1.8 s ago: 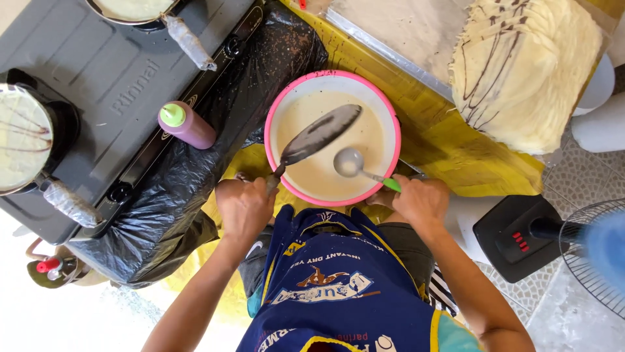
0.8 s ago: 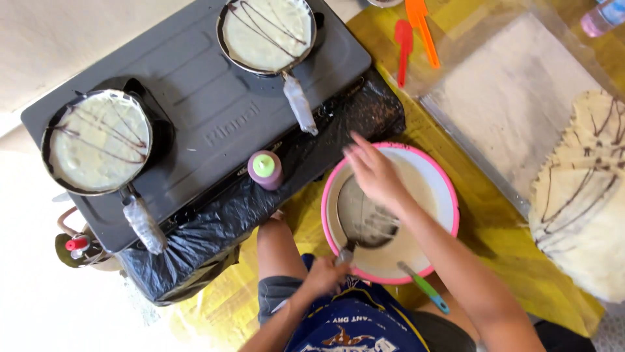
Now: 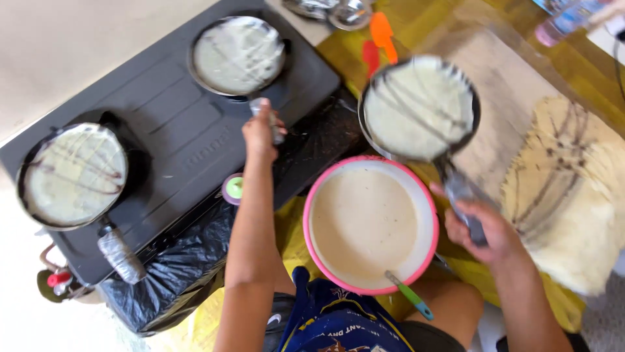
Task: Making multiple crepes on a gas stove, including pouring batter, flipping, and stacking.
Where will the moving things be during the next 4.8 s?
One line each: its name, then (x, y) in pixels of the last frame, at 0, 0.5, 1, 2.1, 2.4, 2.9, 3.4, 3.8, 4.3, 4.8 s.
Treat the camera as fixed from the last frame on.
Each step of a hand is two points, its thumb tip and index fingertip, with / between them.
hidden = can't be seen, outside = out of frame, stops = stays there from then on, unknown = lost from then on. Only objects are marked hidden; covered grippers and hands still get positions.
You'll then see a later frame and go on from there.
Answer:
black crepe pan with wrapped handle: (237, 56) (232, 97) stops
black crepe pan with wrapped handle: (419, 110) (593, 213) (574, 208) (180, 175) (131, 236) (353, 246) (373, 237) (144, 222) (302, 218) (346, 214)
ladle with green handle: (405, 291) (405, 291) (405, 291) (405, 291) (405, 291) (405, 291) (405, 291) (412, 280) (421, 266) (430, 251)
purple squeeze bottle with green cap: (233, 189) (233, 189) (233, 189) (240, 189) (243, 189) (398, 240) (437, 290) (284, 185) (251, 184) (251, 184)
left hand: (266, 101)/(276, 113) (319, 235)/(317, 219) (351, 274)/(351, 287) (275, 286)/(267, 286) (189, 331)/(193, 332) (325, 309)/(318, 322) (339, 304)/(331, 315) (207, 328)/(210, 343) (281, 315)/(269, 331) (313, 275)/(288, 278)
right hand: (457, 204)/(432, 189) (532, 302)/(553, 300) (592, 305)/(605, 275) (295, 231)/(300, 229) (228, 214)/(253, 175) (392, 267)/(388, 230) (422, 301)/(438, 268) (272, 208)/(295, 175) (372, 264)/(372, 252) (456, 274)/(457, 276)

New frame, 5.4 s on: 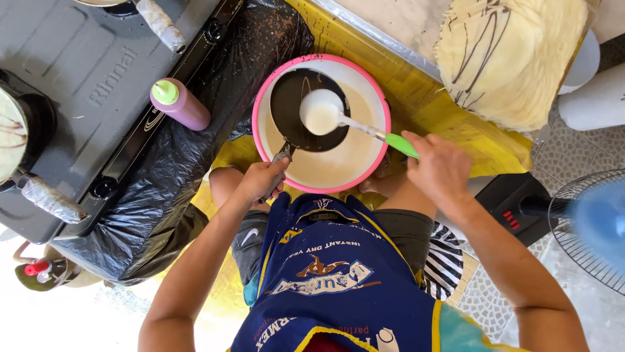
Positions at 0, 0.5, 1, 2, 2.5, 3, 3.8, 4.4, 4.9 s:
black crepe pan with wrapped handle: (308, 110) (287, 104) (314, 85) (349, 122) (305, 118) (320, 124) (304, 127) (137, 38) outside
black crepe pan with wrapped handle: (8, 139) (8, 139) (8, 139) (8, 139) (8, 139) (8, 139) (8, 139) outside (292, 66)
ladle with green handle: (361, 127) (346, 88) (335, 115) (386, 97) (383, 140) (366, 170) hidden hidden (375, 180)
left hand: (286, 160)/(283, 178) (271, 166)/(282, 184) (297, 156)/(304, 175) (310, 189)/(307, 203) (276, 179)/(255, 189) (273, 178)/(258, 187) (248, 187)/(236, 182) (172, 166)/(182, 169) (26, 187)/(65, 184)
right hand: (414, 161)/(406, 137) (406, 128)/(391, 107) (405, 145)/(384, 129) (429, 149)/(428, 127) (410, 169)/(412, 151) (382, 185)/(375, 173) (215, 188)/(216, 183) (7, 141)/(1, 154) (366, 163)/(338, 143)

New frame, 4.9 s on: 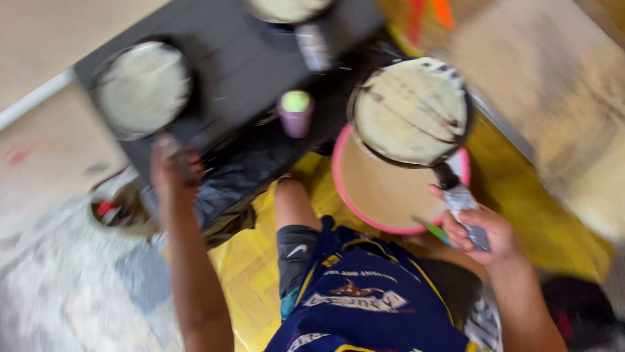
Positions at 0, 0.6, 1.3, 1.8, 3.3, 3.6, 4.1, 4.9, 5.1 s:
black crepe pan with wrapped handle: (144, 88) (161, 100) stops
black crepe pan with wrapped handle: (410, 112) (595, 164) (609, 133) (373, 66) (408, 183) (381, 166) (137, 166) (337, 112) (436, 167)
purple squeeze bottle with green cap: (296, 113) (296, 113) (296, 113) (296, 113) (474, 216) (461, 180) (299, 109) stops
red plastic spatula: (416, 20) (416, 20) (416, 20) hidden hidden hidden hidden (447, 56) (535, 209)
left hand: (163, 142)/(187, 150) (278, 188)/(298, 213) (334, 201)/(333, 222) (407, 213)/(397, 179) (375, 246)/(366, 254) (350, 236)/(346, 245) (265, 176)/(270, 189) (344, 190)/(338, 204) (415, 220)/(400, 228)
right hand: (462, 219)/(434, 192) (599, 258)/outside outside (429, 171)/(414, 184) (437, 226)/(460, 206) (423, 174)/(456, 151) (289, 130)/(306, 90) (458, 92)/(459, 73) (532, 232)/(535, 224)

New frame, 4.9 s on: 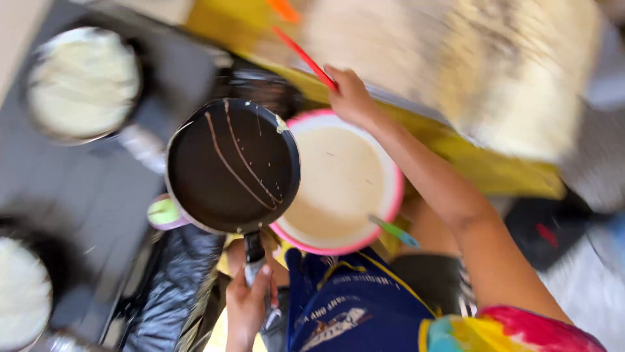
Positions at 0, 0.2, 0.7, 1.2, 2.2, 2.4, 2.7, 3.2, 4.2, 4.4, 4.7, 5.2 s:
black crepe pan with wrapped handle: (233, 166) (387, 173) (540, 301) (377, 179) (277, 219) (292, 224) (305, 199) (323, 187) (323, 168) (342, 198) (356, 194) (321, 193)
ladle with green handle: (393, 230) (393, 230) (393, 230) (393, 230) (384, 221) (388, 214) (404, 191) (380, 203) (356, 207) (373, 186) (391, 174) (411, 184)
red plastic spatula: (305, 59) (463, 175) (526, 323) (466, 192) (273, 45) stops
left hand: (269, 268)/(270, 285) (352, 257)/(342, 273) (464, 317)/(445, 320) (354, 294)/(349, 303) (299, 286)/(294, 305) (303, 282)/(298, 299) (294, 260)/(278, 269) (306, 236)/(308, 249) (316, 230)/(325, 244) (323, 237)/(325, 254) (335, 256)/(331, 266) (308, 259)/(298, 264)
right hand: (335, 90)/(326, 68) (466, 199)/(467, 187) (515, 343)/(514, 339) (465, 222)/(461, 210) (396, 230)/(401, 220) (397, 210)/(398, 211) (445, 193)/(444, 190) (442, 224)/(432, 207) (430, 236)/(414, 221) (430, 225)/(422, 201) (439, 218)/(436, 194) (453, 221)/(453, 197)

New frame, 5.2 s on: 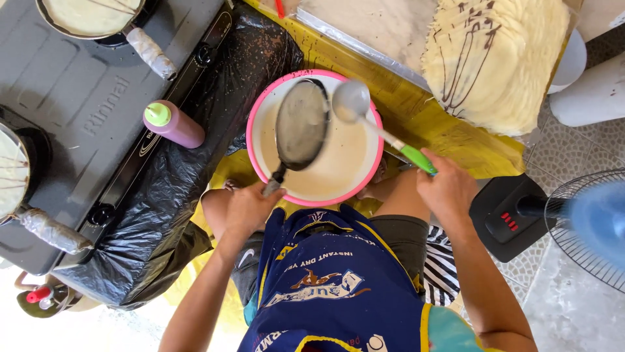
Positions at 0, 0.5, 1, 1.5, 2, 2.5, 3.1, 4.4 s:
black crepe pan with wrapped handle: (91, 10) (91, 10) (91, 10) (91, 10) outside (373, 60) (494, 76) (84, 212)
black crepe pan with wrapped handle: (303, 123) (310, 136) (318, 135) (303, 150) (154, 1) outside (120, 14) (120, 14)
ladle with green handle: (387, 137) (363, 177) (360, 183) (371, 187) (371, 187) (371, 187) (371, 187) hidden
left hand: (283, 190)/(273, 197) (254, 196)/(255, 204) (270, 190)/(260, 197) (292, 197)/(283, 211) (184, 57)/(201, 72) (131, 33)/(162, 45) (269, 156)/(288, 167) (170, 281)/(174, 288)
right hand: (419, 171)/(422, 151) (384, 192)/(379, 183) (361, 189)/(363, 183) (179, 46)/(185, 63) outside (411, 151)/(388, 147) (498, 164)/(519, 137) (171, 146)/(182, 106)

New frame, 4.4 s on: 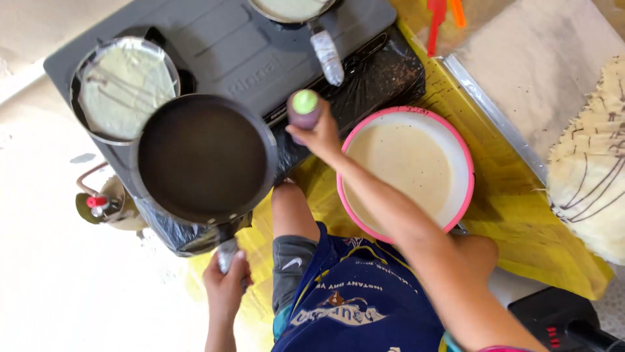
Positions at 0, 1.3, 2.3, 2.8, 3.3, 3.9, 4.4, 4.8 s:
black crepe pan with wrapped handle: (205, 159) (255, 139) (383, 161) (393, 166) (389, 147) (412, 125) (421, 187) (436, 179)
ladle with green handle: hidden hidden (455, 208) (468, 217) (472, 176) (457, 187) (449, 187) (489, 189)
purple squeeze bottle with green cap: (305, 112) (366, 129) (300, 120) stops
left hand: (243, 252)/(243, 260) (276, 239)/(272, 249) (345, 221)/(325, 221) (360, 209)/(341, 215) (357, 194)/(348, 209) (381, 202)/(377, 213) (380, 212)/(365, 221) (380, 236)/(373, 241)
right hand: (291, 130)/(315, 99) (350, 149)/(370, 121) (477, 231)/(477, 230) (509, 257)/(510, 240) (516, 236)/(517, 214) (517, 255)/(515, 234) (479, 239)/(489, 220) (518, 253)/(531, 233)

